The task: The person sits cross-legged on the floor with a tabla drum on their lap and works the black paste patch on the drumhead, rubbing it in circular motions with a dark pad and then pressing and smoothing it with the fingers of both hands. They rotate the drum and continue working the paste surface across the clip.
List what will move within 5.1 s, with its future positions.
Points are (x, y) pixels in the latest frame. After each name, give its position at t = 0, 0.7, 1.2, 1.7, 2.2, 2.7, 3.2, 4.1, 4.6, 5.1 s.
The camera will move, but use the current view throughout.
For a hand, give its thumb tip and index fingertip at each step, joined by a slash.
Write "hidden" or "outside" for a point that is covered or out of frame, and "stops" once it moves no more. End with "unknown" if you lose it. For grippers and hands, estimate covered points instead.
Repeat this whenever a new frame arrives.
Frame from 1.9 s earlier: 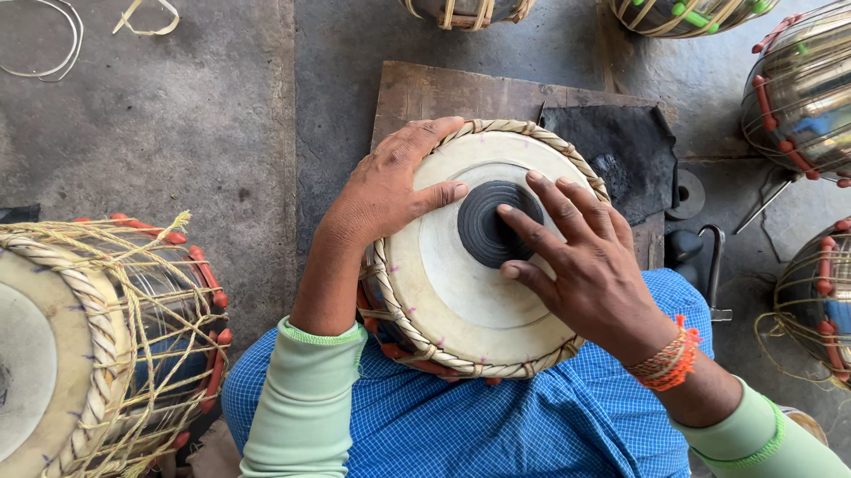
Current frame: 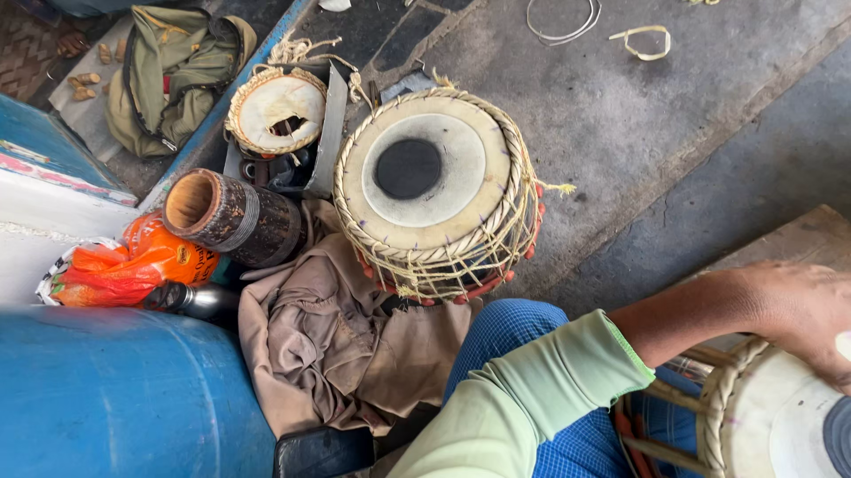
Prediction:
tabla drum with cream head and black patch: (818, 432) outside outside outside outside outside outside outside (845, 472) outside
left hand: (838, 396)/outside outside outside outside outside outside outside outside outside outside

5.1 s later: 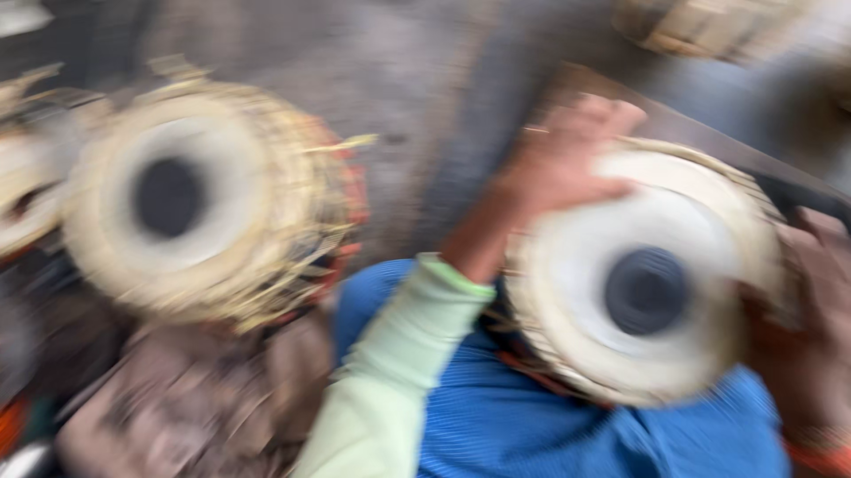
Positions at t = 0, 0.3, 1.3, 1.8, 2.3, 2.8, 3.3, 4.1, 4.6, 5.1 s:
left hand: (635, 193)/(643, 115) (648, 205)/(659, 134) (652, 208)/(657, 139) (650, 208)/(657, 139) (645, 206)/(655, 141) (630, 198)/(620, 143) (645, 209)/(658, 136) (639, 210)/(650, 139) (630, 193)/(624, 129) (645, 206)/(662, 145)

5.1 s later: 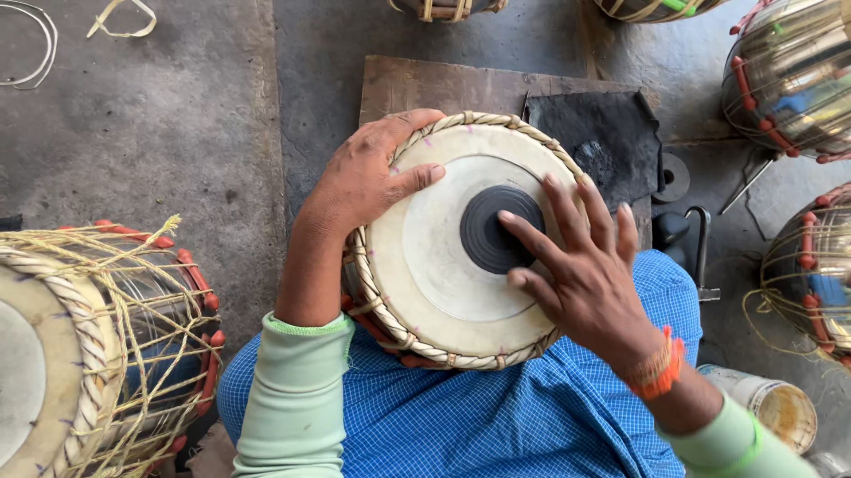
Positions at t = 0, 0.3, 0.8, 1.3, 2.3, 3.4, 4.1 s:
left hand: (444, 175)/(435, 115) (444, 174)/(434, 115) (424, 153)/(381, 132) (448, 174)/(430, 114) (442, 164)/(425, 103) (441, 172)/(425, 116) (427, 172)/(396, 128)
right hand: (507, 283)/(504, 225) (496, 288)/(496, 227) (559, 236)/(577, 183) (482, 270)/(478, 209) (491, 299)/(476, 236) (464, 289)/(455, 229) (504, 287)/(511, 223)

